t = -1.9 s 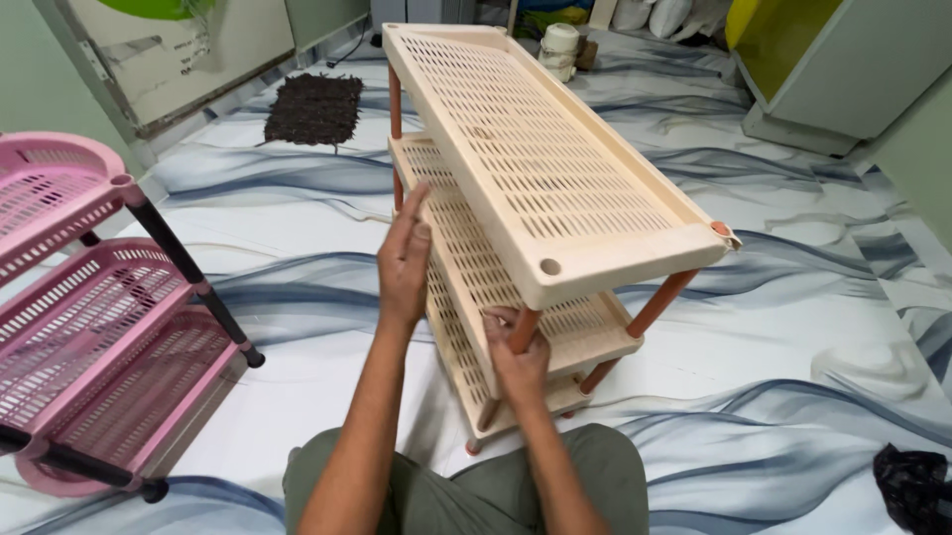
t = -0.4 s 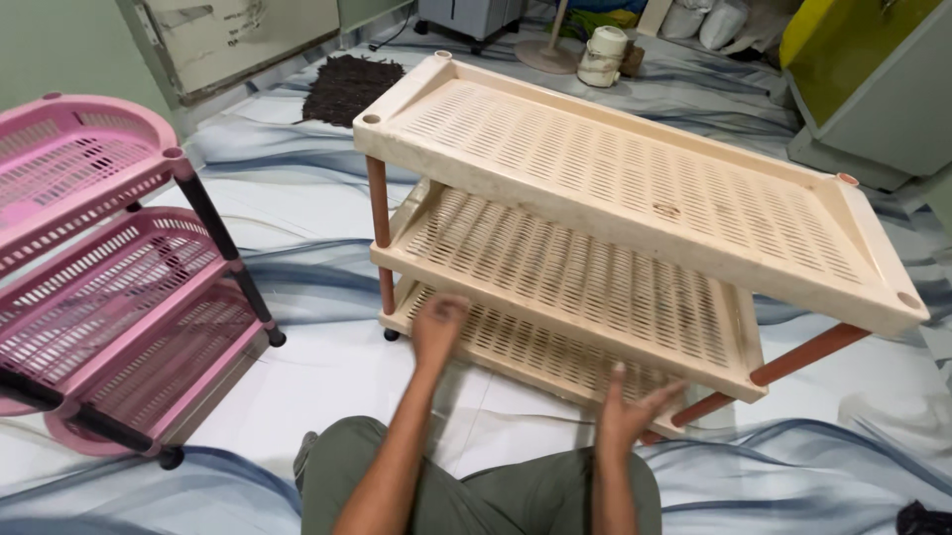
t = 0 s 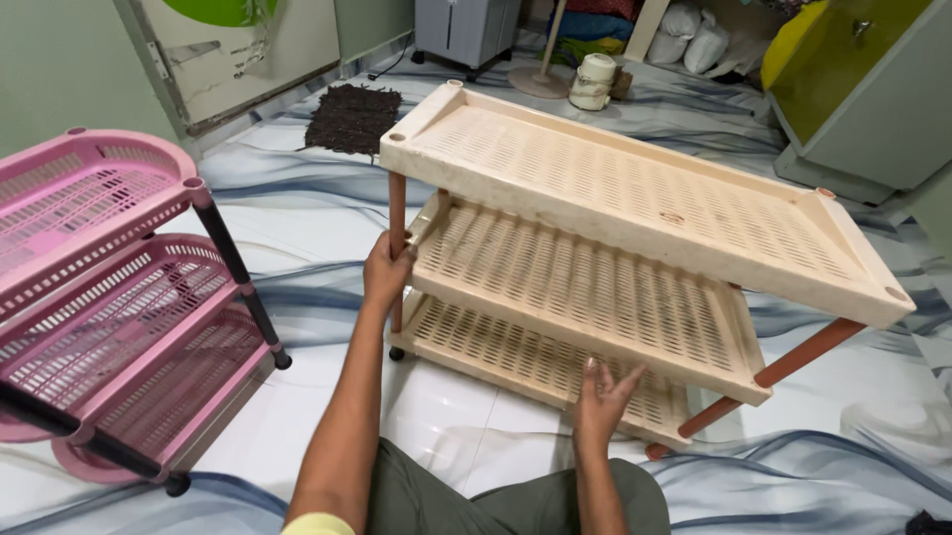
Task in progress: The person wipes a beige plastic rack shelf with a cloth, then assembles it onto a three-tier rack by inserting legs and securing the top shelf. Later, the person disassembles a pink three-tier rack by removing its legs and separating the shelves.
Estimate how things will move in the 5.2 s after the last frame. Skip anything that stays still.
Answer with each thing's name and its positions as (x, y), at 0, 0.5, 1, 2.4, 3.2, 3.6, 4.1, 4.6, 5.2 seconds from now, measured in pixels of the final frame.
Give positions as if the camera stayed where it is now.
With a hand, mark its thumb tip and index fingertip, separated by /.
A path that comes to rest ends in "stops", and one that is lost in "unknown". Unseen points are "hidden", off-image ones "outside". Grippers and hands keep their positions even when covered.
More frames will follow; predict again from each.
beige three-tier plastic rack: (595, 267) (585, 260) (573, 271) (640, 352) (632, 308) (632, 311) (583, 281) (588, 262) (646, 248)
left hand: (415, 250)/(407, 238) (473, 350)/(457, 319) (596, 463)/(562, 387) (794, 403)/(811, 336) (515, 239)/(454, 188) (507, 229)/(531, 224) (567, 292)/(560, 253) (595, 287)/(597, 255) (677, 202)/(726, 166)
right hand: (589, 361)/(644, 363) (617, 312)/(639, 304) (627, 332)/(631, 319) (652, 368)/(649, 380) (667, 390)/(683, 359) (742, 313)/(743, 277) (737, 288)/(743, 263) (577, 343)/(598, 291) (616, 255)/(617, 244)

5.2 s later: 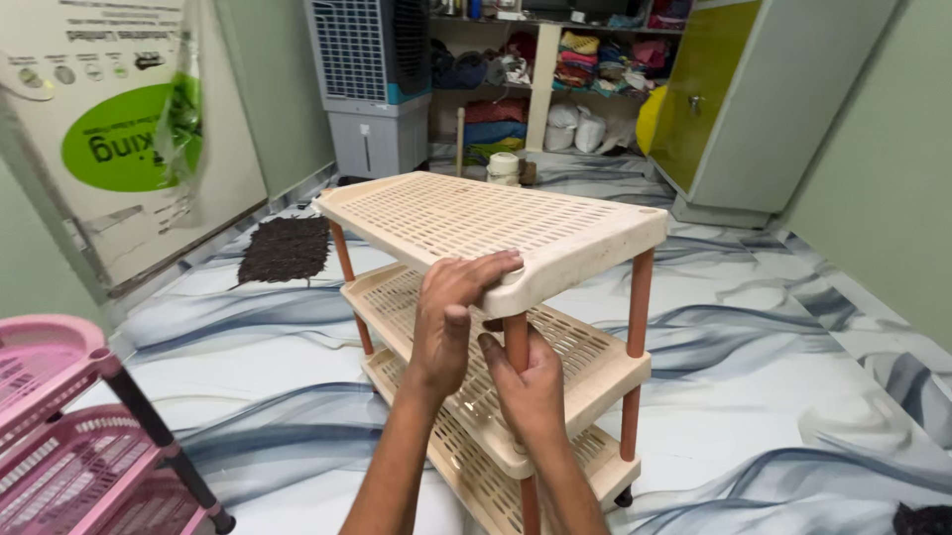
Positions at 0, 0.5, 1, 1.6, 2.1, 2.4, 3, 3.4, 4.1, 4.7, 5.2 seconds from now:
beige three-tier plastic rack: (491, 334) (486, 333) (462, 336) (424, 348) (447, 352) (448, 352) (430, 340) (456, 336) (434, 326) (448, 333) (408, 333)
left hand: (455, 303)/(519, 256) (461, 331)/(522, 291) (446, 318)/(451, 279) (323, 401)/(307, 362) (375, 463)/(373, 439) (376, 468)/(371, 443) (441, 480)/(451, 462) (375, 394)/(364, 386) (391, 388)/(396, 392) (328, 394)/(336, 397) (286, 417)/(281, 423)
right hand: (485, 342)/(487, 331) (494, 380)/(495, 375) (457, 355)/(439, 328) (491, 440)/(496, 424) (521, 449)/(537, 426) (528, 450)/(544, 431) (452, 426)/(459, 408) (509, 433)/(504, 417) (594, 361)/(611, 356) (589, 400)/(588, 403) (549, 369)/(544, 374)

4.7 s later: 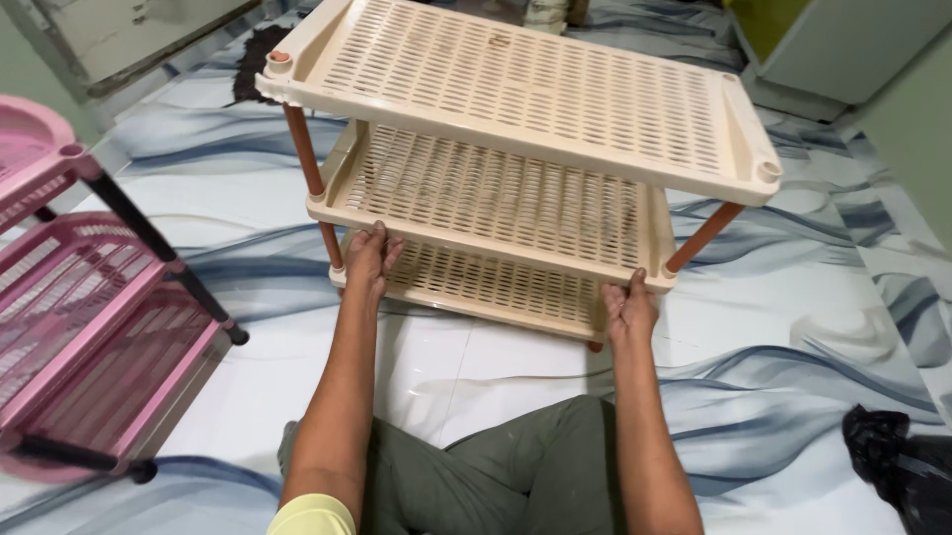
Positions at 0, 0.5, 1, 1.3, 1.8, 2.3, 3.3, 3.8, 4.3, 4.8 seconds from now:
beige three-tier plastic rack: (506, 178) (464, 172) (446, 170) (445, 172) (445, 172) (445, 172) (423, 150) (433, 176) stops
left hand: (380, 222)/(386, 226) (341, 237)/(335, 242) (326, 239)/(323, 242) (313, 263)/(311, 260) (328, 327)/(298, 325) (290, 296)/(257, 279) (281, 277)/(269, 267) (464, 351)/(434, 322) (450, 401)/(493, 389) (421, 417)/(454, 396)
right hand: (643, 267)/(637, 270) (607, 231)/(598, 235) (597, 224)/(585, 234) (605, 242)/(589, 248) (563, 322)/(576, 307) (597, 268)/(625, 249) (576, 249)/(591, 239) (504, 348)/(517, 340) (468, 444)/(458, 406) (459, 430)/(463, 391)

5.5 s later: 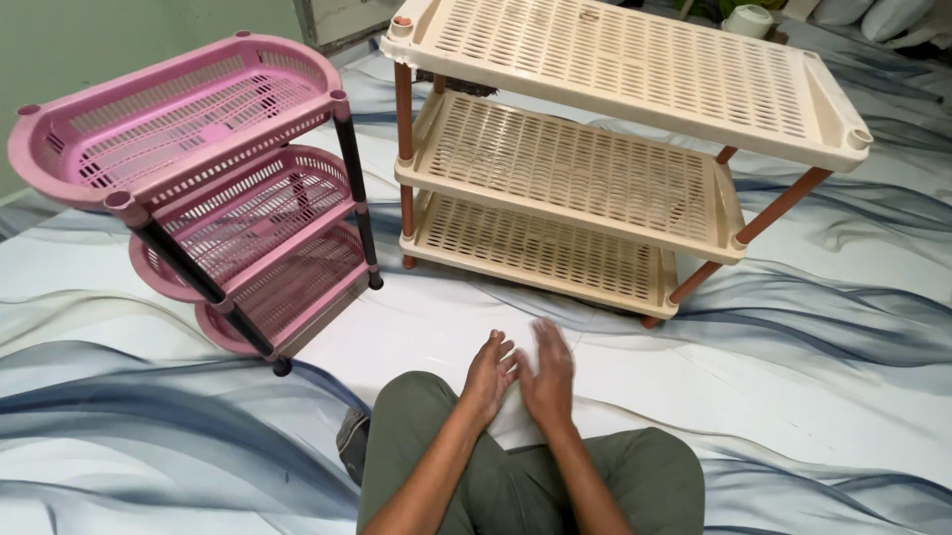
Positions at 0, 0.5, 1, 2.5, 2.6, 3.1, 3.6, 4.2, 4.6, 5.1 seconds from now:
beige three-tier plastic rack: (580, 163) (580, 163) (580, 163) (580, 163) (580, 163) (580, 163) (580, 163) (580, 163) (579, 157) (548, 137)
pink three-tier plastic rack: (231, 205) (231, 205) (231, 205) (231, 205) (231, 205) (231, 205) (231, 205) (231, 205) (238, 205) (210, 205)
left hand: (494, 331)/(512, 333) (488, 323)/(484, 317) (504, 338)/(526, 331) (343, 343)/(355, 328) (366, 326)/(380, 313) (476, 256)/(480, 249) (470, 262)/(456, 250) (304, 278)/(292, 276) (264, 267)/(272, 266) (177, 278)/(213, 269)
right hand: (518, 350)/(533, 325) (510, 363)/(524, 333) (509, 350)/(512, 327) (400, 361)/(402, 345) (417, 357)/(419, 340) (644, 317)/(650, 308) (694, 254)/(733, 246) (588, 209)/(573, 227) (574, 199)/(566, 196) (556, 197)/(552, 201)

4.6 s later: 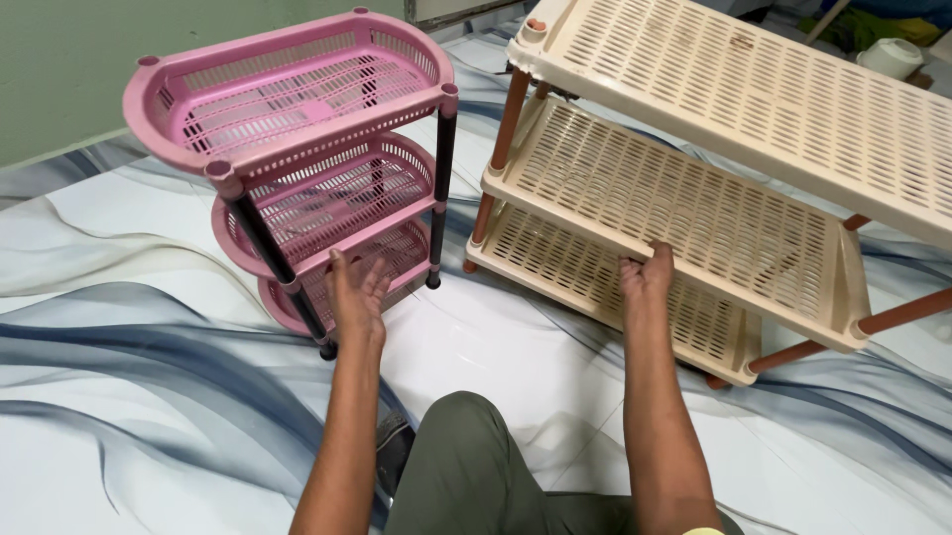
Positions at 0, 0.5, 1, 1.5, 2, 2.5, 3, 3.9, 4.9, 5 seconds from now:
beige three-tier plastic rack: (684, 201) (656, 172) (605, 156) (588, 157) (591, 158) (587, 174) stops
pink three-tier plastic rack: (320, 190) (295, 183) (259, 226) (256, 234) (267, 241) (283, 276) stops
left hand: (334, 258)/(339, 254) (250, 252)/(282, 245) (205, 318)/(229, 294) (202, 321)/(231, 298) (219, 328)/(244, 305) (250, 344)/(280, 325) (592, 435)/(589, 399) (603, 533)/(599, 482) (509, 421)/(474, 367) (457, 400)/(423, 355)
right hand: (656, 236)/(647, 231) (637, 231)/(632, 234) (604, 203)/(601, 206) (560, 201)/(551, 206) (560, 200)/(550, 208) (607, 237)/(594, 237) (605, 462)/(610, 446) (600, 485)/(598, 454) (570, 402)/(568, 388) (567, 394)/(566, 378)

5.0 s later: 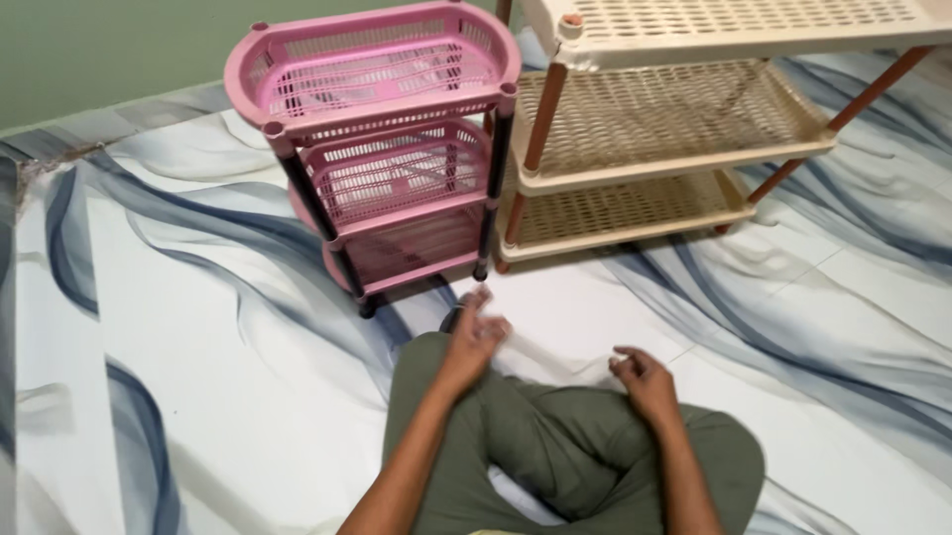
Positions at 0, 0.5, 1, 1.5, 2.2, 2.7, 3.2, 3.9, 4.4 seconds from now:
pink three-tier plastic rack: (387, 160) (387, 160) (387, 160) (399, 150) (395, 167) (411, 226) (487, 326) (714, 413) (873, 395)
left hand: (505, 332)/(485, 289) (362, 313)/(345, 296) (349, 273)/(320, 255) (352, 261)/(339, 245) (348, 278)/(331, 259) (341, 321)/(324, 298) (374, 367)/(363, 338) (525, 385)/(537, 354) (656, 352)/(666, 325)
right hand: (610, 360)/(613, 348) (560, 368)/(562, 351) (523, 312)/(527, 295) (495, 238)/(508, 222) (488, 255)/(500, 237) (508, 294)/(519, 271) (555, 374)/(567, 347) (699, 459)/(719, 444) (776, 470)/(799, 462)

